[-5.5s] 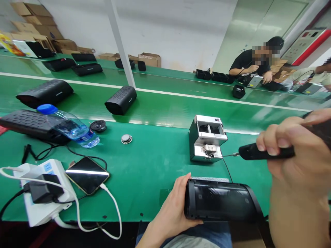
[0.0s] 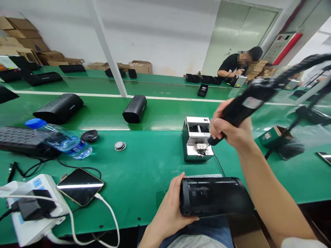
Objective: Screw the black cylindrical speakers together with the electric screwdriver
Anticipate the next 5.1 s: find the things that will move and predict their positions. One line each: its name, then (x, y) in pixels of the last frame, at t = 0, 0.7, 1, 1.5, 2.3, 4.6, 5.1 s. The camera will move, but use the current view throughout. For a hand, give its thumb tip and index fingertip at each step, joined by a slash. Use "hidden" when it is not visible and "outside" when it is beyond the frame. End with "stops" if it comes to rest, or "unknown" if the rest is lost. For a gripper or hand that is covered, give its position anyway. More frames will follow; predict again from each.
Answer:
black electric screwdriver: (241, 110) (254, 106) (256, 106) (304, 139) (266, 111) hidden hidden
left hand: (193, 219)/(184, 174) (194, 221)/(184, 174) (194, 220)/(184, 174) (191, 216)/(184, 174) (193, 219)/(184, 174) (199, 220)/(185, 176) (199, 227)/(184, 175)
right hand: (210, 120)/(217, 111) (220, 113)/(228, 111) (220, 116)/(228, 112) (279, 126)/(301, 116) (226, 114)/(236, 112) unknown

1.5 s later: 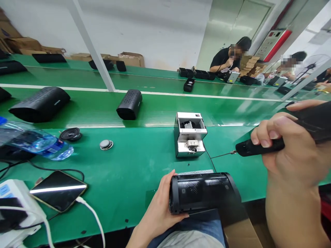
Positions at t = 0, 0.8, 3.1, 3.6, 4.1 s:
black electric screwdriver: (292, 134) (256, 105) hidden hidden (267, 120)
left hand: (182, 213)/(174, 172) (183, 216)/(175, 171) (189, 217)/(176, 173) (189, 223)/(175, 173) (185, 218)/(175, 171)
right hand: (268, 121)/(291, 109) (215, 109)/(225, 107) unknown

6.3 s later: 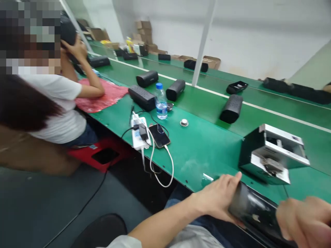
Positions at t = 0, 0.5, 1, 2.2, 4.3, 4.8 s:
black cylindrical speaker: (258, 212) (249, 208) (275, 223) (273, 220) (260, 214) (273, 220)
left hand: (246, 238)/(240, 172) (243, 234)/(239, 171) (236, 226)/(238, 173) (236, 222)/(240, 173) (239, 230)/(237, 169) (233, 224)/(237, 171)

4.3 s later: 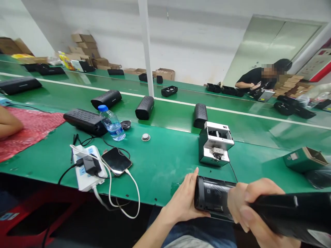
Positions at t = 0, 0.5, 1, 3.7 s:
black electric screwdriver: (290, 214) (291, 131) (284, 123) (305, 145)
black cylindrical speaker: (220, 198) (228, 198) stops
right hand: (242, 202)/(250, 205) (258, 125)/(272, 126) (249, 121)/(259, 121) (288, 133)/(314, 131)

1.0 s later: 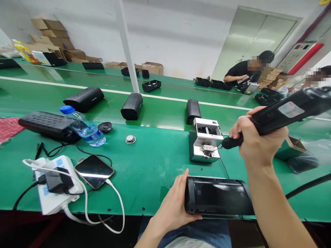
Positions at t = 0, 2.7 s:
black electric screwdriver: (274, 118) (297, 142)
right hand: (237, 117)/(248, 117) (279, 130)/(306, 126)

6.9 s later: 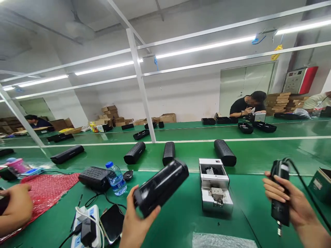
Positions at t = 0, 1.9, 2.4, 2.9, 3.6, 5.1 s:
black electric screwdriver: (280, 193) (268, 199) (264, 192) (255, 176) (226, 151) (195, 177)
black cylindrical speaker: (161, 187) (201, 152) stops
black cylindrical speaker: (169, 152) (162, 188) (234, 242) outside outside outside
left hand: (156, 203)/(138, 187) (155, 203)/(150, 186) outside/(216, 226) outside/(195, 220) outside/(200, 224) outside/(203, 227)
right hand: (275, 182)/(276, 177) (254, 179)/(257, 187) unknown

